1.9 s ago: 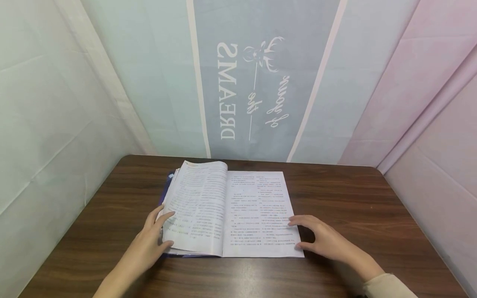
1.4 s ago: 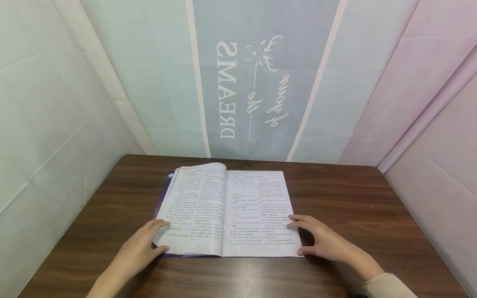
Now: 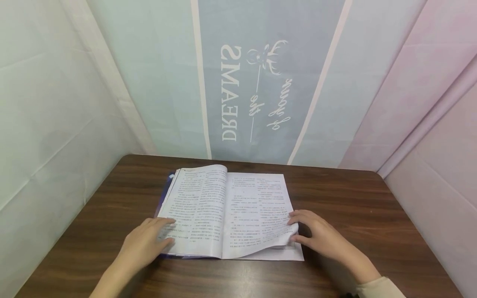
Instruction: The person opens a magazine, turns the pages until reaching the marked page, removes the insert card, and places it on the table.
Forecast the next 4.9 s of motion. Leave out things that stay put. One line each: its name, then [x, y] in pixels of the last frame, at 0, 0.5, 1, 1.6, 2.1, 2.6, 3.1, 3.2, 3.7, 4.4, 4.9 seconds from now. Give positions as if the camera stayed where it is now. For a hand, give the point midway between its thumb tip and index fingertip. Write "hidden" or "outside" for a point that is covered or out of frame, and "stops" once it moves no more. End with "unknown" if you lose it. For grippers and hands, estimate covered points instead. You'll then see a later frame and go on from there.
left hand: [176, 236] [205, 232] [235, 225] [253, 219] [251, 214] [235, 208] [207, 209] [201, 211] [182, 221] [168, 233] [166, 236]
right hand: [294, 235] [288, 224] [274, 211] [263, 206] [259, 206] [261, 201] [277, 211] [280, 215] [291, 230] [295, 243] [296, 247]

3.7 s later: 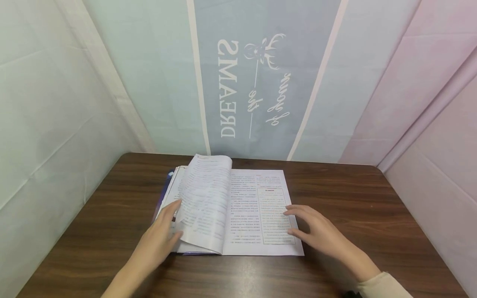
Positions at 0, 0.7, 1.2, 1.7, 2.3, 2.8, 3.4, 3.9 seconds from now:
left hand: [182, 219] [169, 231] [166, 234] [168, 237] [168, 238] [180, 226] [224, 218] [256, 223]
right hand: [291, 225] [296, 239] [296, 242] [295, 242] [293, 234] [290, 225] [281, 214] [270, 212]

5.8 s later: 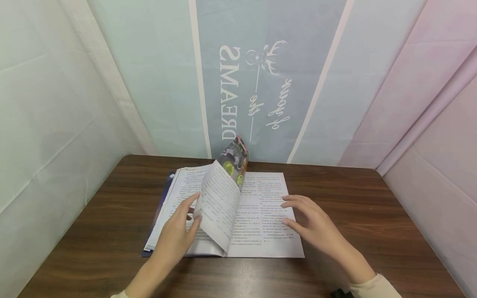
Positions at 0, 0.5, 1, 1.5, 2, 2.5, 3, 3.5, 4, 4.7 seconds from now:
left hand: [201, 208] [181, 212] [172, 221] [167, 232] [168, 239] [167, 240] [177, 230] [213, 227] [245, 224] [244, 213]
right hand: [287, 217] [295, 227] [301, 237] [301, 244] [300, 245] [297, 239] [293, 232] [283, 221] [271, 213] [263, 203]

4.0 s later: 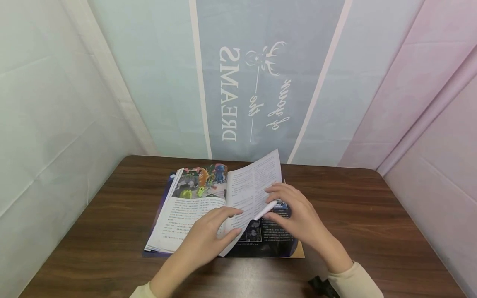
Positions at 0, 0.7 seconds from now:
left hand: [245, 224] [245, 214]
right hand: [271, 213] [263, 203]

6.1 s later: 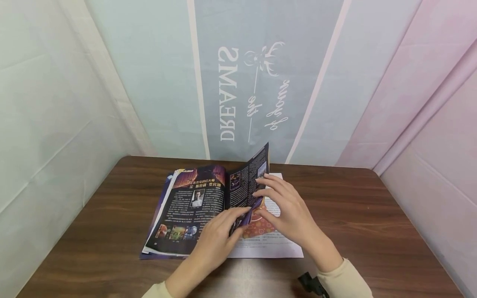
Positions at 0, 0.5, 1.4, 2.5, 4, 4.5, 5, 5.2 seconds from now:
left hand: [251, 220] [237, 216] [178, 211] [163, 233] [175, 241] stops
right hand: [260, 205] [266, 204] [290, 225] [299, 247] [273, 211] [257, 200] stops

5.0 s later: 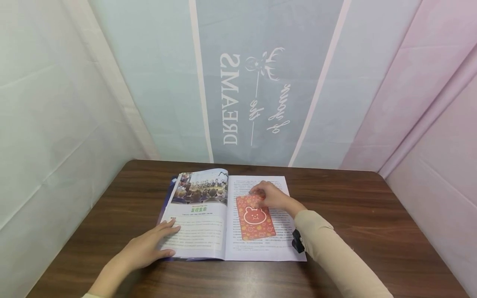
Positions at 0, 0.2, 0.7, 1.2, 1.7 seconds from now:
red card with bear design: [255, 217] [256, 217] [268, 217] [306, 222] [324, 230]
right hand: [255, 202] [257, 202] [272, 196] [310, 200] [328, 208]

